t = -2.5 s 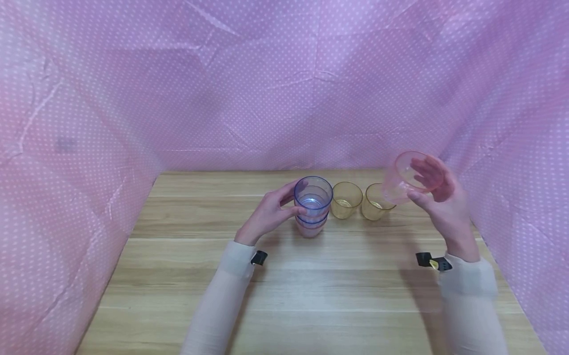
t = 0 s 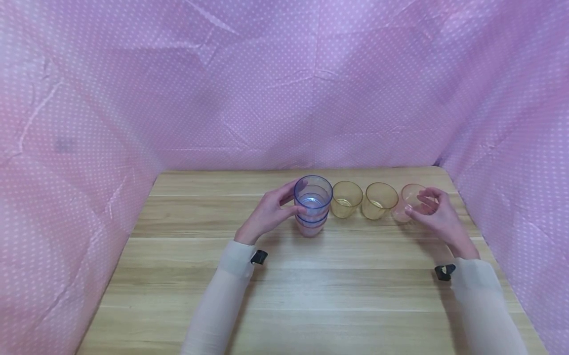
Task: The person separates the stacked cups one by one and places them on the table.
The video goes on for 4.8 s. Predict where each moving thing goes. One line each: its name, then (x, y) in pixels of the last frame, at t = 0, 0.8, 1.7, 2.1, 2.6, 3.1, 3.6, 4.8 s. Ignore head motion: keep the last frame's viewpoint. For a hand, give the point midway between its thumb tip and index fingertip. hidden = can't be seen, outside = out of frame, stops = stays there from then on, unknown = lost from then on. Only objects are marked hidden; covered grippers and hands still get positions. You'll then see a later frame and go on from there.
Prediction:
right hand: (419, 200) (421, 198) (413, 187) (378, 191) (332, 195) (321, 195) (321, 196) (316, 194)

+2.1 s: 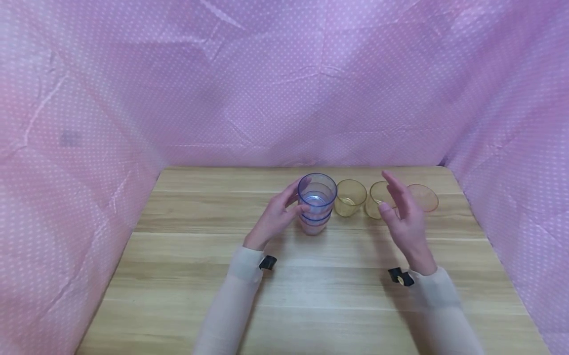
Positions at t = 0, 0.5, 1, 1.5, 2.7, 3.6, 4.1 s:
right hand: (383, 190) (336, 194) (325, 194) (325, 195) (320, 192) (315, 195) (316, 196)

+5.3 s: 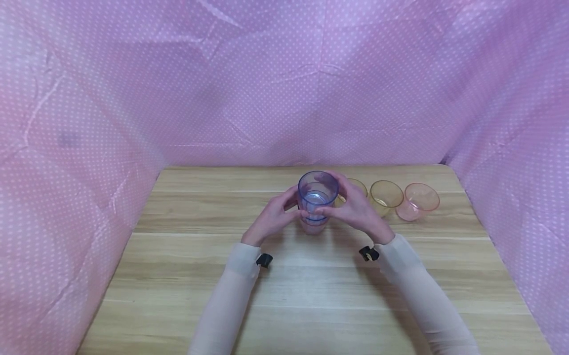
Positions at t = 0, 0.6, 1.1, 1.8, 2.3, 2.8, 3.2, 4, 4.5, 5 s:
translucent blue plastic cup: (317, 191) (320, 189) (322, 186) (330, 183) (351, 178) (375, 177) (393, 176) (424, 179) (442, 182) (456, 185)
right hand: (317, 194) (320, 189) (322, 187) (329, 181) (352, 177) (376, 175) (394, 174) (427, 178) (445, 180) (460, 185)

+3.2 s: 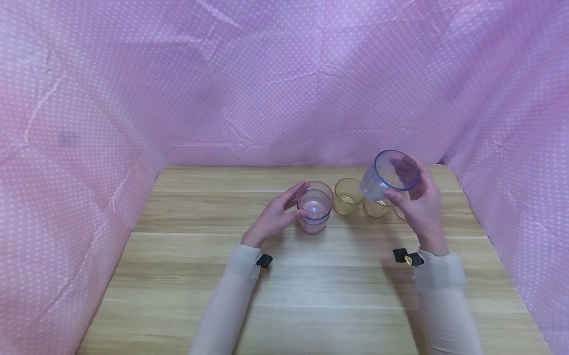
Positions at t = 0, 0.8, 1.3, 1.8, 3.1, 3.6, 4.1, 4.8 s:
translucent blue plastic cup: (391, 176) (423, 178) (440, 181) (455, 184) (471, 199) (460, 202) (457, 204) (453, 207)
right hand: (393, 173) (425, 177) (443, 179) (458, 184) (474, 200) (465, 203) (462, 204) (458, 207)

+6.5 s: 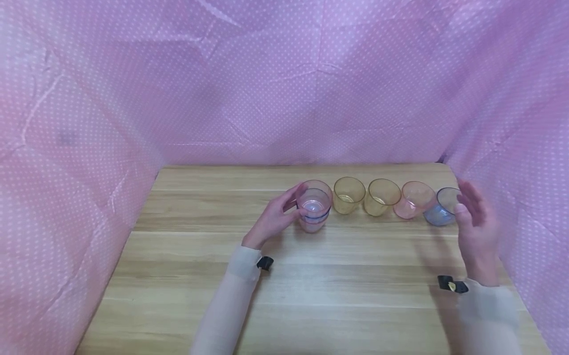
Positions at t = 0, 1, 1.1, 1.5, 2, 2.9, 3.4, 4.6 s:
right hand: (463, 194) (347, 207) (340, 207) (322, 204) (318, 199) stops

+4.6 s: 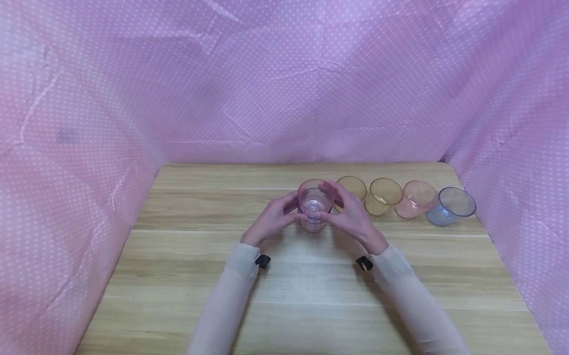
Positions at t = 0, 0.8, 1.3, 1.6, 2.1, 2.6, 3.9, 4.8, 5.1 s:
translucent pink plastic cup: (316, 197) (317, 197) (317, 198) (317, 198) (319, 196) (322, 192) (348, 192) (383, 197) (396, 200)
right hand: (316, 199) (318, 200) (317, 201) (318, 200) (320, 198) (324, 195) (351, 196) (386, 201) (400, 203)

